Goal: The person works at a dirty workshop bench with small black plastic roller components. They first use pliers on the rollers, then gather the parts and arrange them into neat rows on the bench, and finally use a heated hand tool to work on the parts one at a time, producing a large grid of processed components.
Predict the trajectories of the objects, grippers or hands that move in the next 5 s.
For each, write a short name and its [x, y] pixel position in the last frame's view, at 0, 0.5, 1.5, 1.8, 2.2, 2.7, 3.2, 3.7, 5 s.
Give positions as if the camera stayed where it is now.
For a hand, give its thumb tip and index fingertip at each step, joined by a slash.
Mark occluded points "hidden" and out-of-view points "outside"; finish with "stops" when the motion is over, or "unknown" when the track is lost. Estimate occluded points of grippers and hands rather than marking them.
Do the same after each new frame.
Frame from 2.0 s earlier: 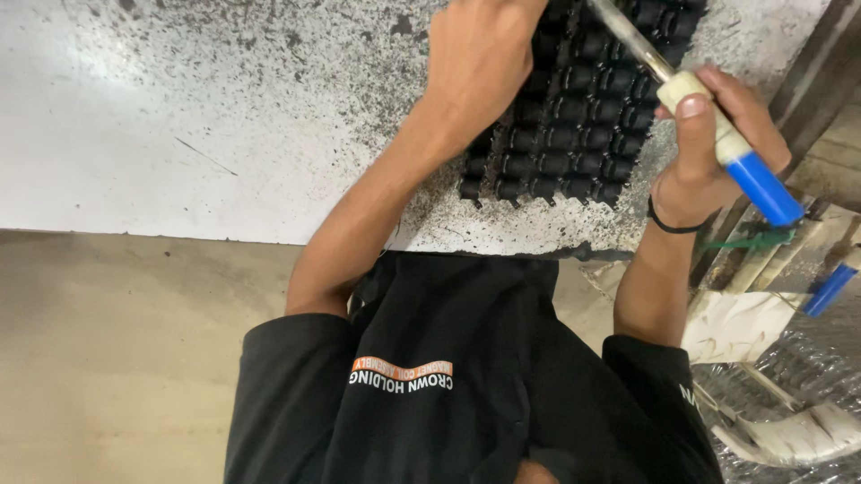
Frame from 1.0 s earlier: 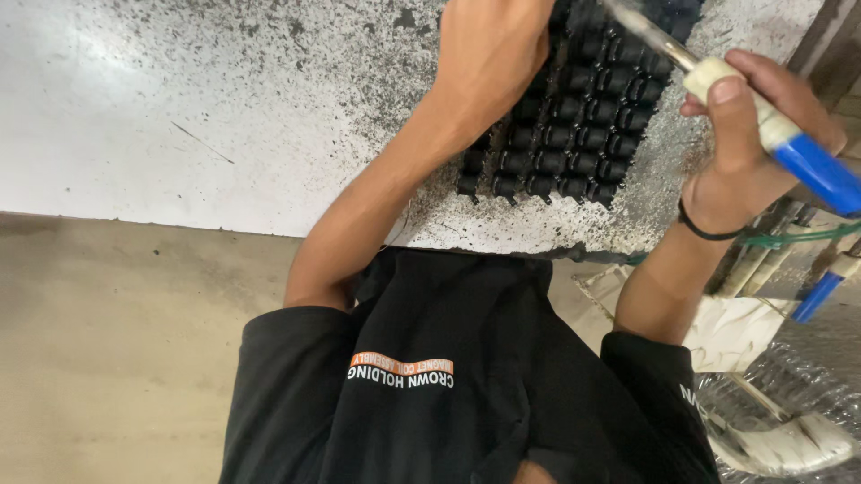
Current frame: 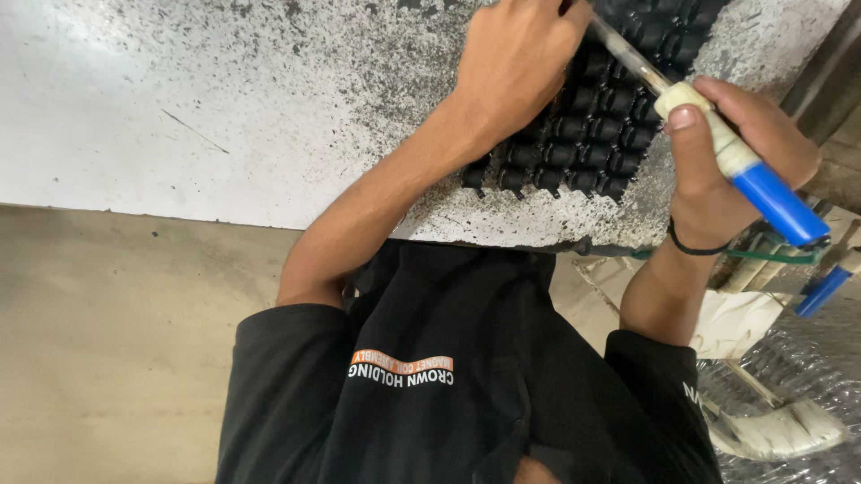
soldering iron with blue handle: [700, 124] [715, 137] [676, 163] [666, 167] [702, 174] [656, 199] [654, 200] [637, 227] [623, 252]
thin solder wire: hidden outside [570, 53] [567, 62] [563, 74] [559, 88] [550, 105] [542, 121] [535, 151]
left hand: [557, 34]/[575, 8] [530, 17]/outside [537, 67]/[552, 44] [547, 71]/[558, 51] [523, 61]/[536, 40] [529, 108]/[544, 84] [541, 95]/[546, 80] [516, 138]/[531, 114] [504, 164]/[525, 143]
right hand: [683, 109]/[713, 89] [702, 127]/[731, 103] [666, 150]/[694, 134] [644, 151]/[672, 129] [687, 168]/[710, 144] [647, 189]/[669, 168] [636, 198]/[667, 168] [634, 225]/[658, 206] [620, 252]/[639, 228]

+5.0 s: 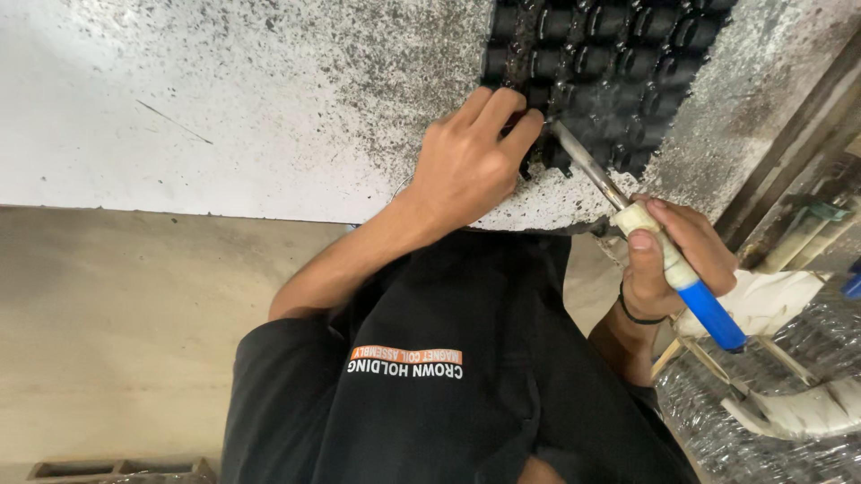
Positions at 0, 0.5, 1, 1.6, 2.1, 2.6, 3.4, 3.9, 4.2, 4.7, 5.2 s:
soldering iron with blue handle: [644, 233] [628, 245] [635, 259] [615, 269] [615, 267] [634, 276] [608, 284] [659, 272] [639, 269] [587, 288] [577, 288]
thin solder wire: [545, 122] [534, 129] [523, 137] [540, 146] [546, 144] [522, 162] [533, 163] [531, 161] [539, 157] [479, 168] [485, 173]
left hand: [511, 139]/[534, 114] [524, 140]/[546, 111] [484, 153]/[519, 118] [514, 171]/[530, 144] [518, 165]/[532, 142] [466, 171]/[496, 145] [510, 185]/[523, 167] [508, 186]/[517, 165] [514, 175]/[526, 151] [451, 184]/[469, 163] [467, 189]/[475, 172]
right hand: [640, 232]/[663, 205] [610, 232]/[638, 206] [633, 260]/[655, 230] [603, 259]/[630, 236] [599, 255]/[624, 231] [636, 275]/[667, 255] [586, 272]/[614, 249] [648, 269]/[686, 254] [631, 272]/[662, 251] [575, 292]/[605, 262] [564, 286]/[593, 264]

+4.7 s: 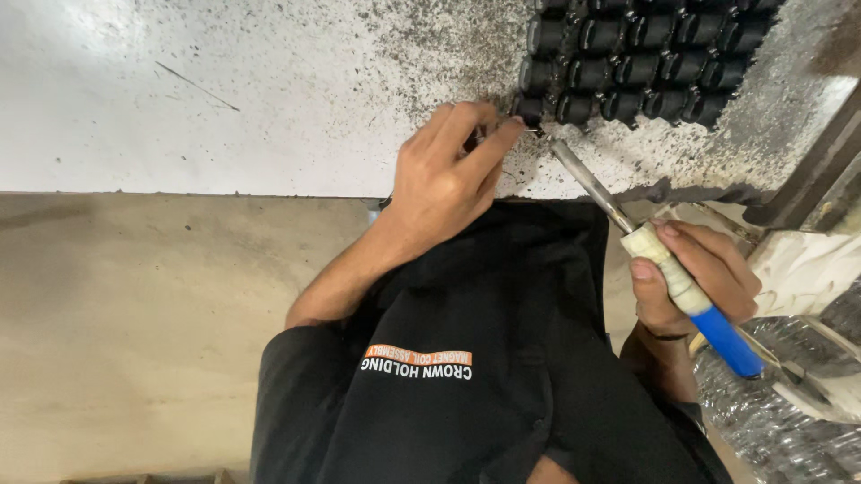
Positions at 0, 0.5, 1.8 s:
soldering iron with blue handle: [652, 255] [643, 255] [680, 219]
thin solder wire: [527, 128] [535, 133] [548, 98]
left hand: [494, 149]/[519, 121] [513, 154]/[524, 131] [513, 110]/[539, 84]
right hand: [639, 260]/[671, 225] [626, 254]/[661, 227] [670, 220]/[704, 189]

